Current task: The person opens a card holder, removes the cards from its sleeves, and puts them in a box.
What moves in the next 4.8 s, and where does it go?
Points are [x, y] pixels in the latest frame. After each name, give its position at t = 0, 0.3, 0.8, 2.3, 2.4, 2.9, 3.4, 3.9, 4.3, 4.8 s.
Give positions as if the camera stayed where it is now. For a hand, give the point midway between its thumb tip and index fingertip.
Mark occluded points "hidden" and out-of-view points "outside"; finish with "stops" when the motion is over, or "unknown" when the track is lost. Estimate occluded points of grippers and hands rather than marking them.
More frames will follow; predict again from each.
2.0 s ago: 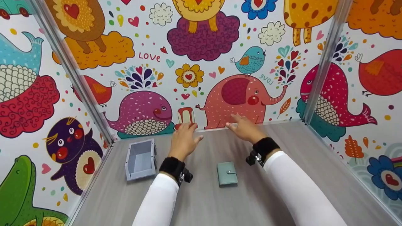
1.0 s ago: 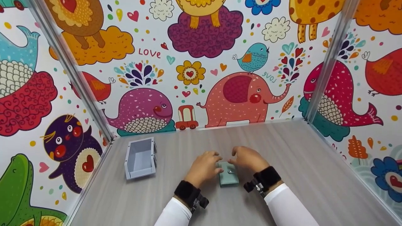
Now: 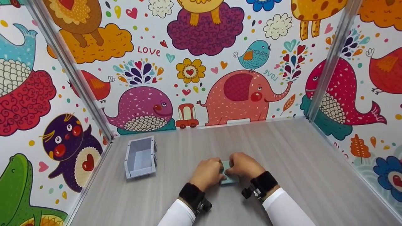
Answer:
left hand: [222, 180] [223, 179] [223, 179] [223, 179] [222, 179] [222, 178] [224, 167] [226, 166] [223, 166] [218, 166]
right hand: [230, 174] [231, 174] [229, 173] [236, 170] [237, 170] [233, 166] stops

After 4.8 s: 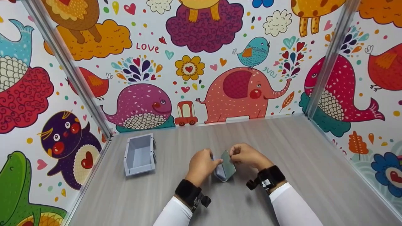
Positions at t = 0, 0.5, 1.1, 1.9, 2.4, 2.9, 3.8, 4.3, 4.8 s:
left hand: [217, 163] [211, 166] [209, 169] [213, 168] [211, 174] stops
right hand: [231, 162] [238, 163] [242, 168] [228, 163] [226, 169] [226, 169] [224, 169] [224, 167] [225, 166]

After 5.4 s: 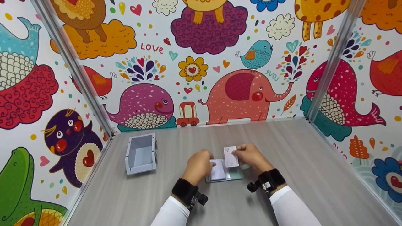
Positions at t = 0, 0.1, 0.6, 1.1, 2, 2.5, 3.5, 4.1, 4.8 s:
white patterned card: [231, 157] [228, 155] [221, 152] [220, 152] [168, 136] [148, 142] [149, 154] hidden hidden
grey plastic box: [141, 154] [141, 154] [141, 154] [141, 154] [141, 154] [141, 154] [141, 154] [141, 154] [150, 151]
left hand: [214, 164] [214, 160] [216, 150] [217, 152] [166, 140] [144, 147] [142, 160] [153, 164] [164, 161]
right hand: [232, 157] [231, 155] [225, 153] [224, 153] [224, 156] [224, 156] [229, 165] stops

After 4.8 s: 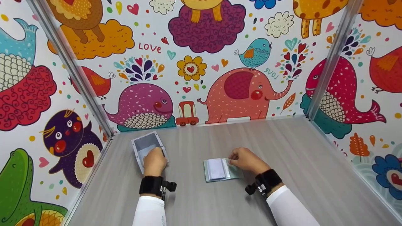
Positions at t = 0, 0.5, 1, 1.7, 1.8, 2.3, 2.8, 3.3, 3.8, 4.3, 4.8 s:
left hand: [163, 161] [166, 158] [167, 152] [202, 156] [207, 159] [215, 172] [211, 175] [211, 174] [213, 173] [215, 173] [216, 174]
right hand: [229, 165] [229, 165] [229, 165] [229, 165] [229, 165] [229, 165] [229, 165] [229, 165] [229, 165] [228, 167] [222, 173]

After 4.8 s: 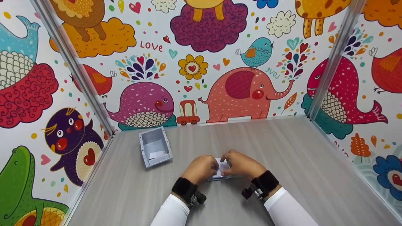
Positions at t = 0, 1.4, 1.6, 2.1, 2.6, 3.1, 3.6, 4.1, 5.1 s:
white patterned card: hidden [219, 168] [219, 168] [219, 168] [221, 168] [222, 167] [222, 167] [223, 165] [231, 157]
right hand: [223, 172] [233, 163] [229, 166] [227, 166] [226, 167] [225, 169] [225, 167] [226, 166] [234, 158]

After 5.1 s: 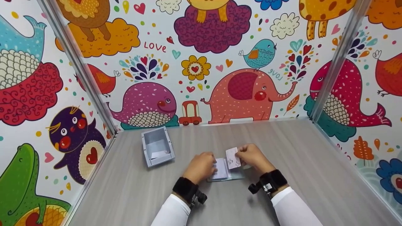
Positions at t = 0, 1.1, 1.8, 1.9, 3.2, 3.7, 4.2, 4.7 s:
white patterned card: [233, 158] [222, 151] [216, 146] [213, 144] [162, 145] [165, 152] [165, 150] [165, 148]
left hand: [215, 170] [218, 151] [211, 148] [208, 146] [155, 151] [157, 152] [162, 157] [163, 152]
right hand: [236, 159] [227, 153] [227, 154] [227, 155] [230, 165] stops

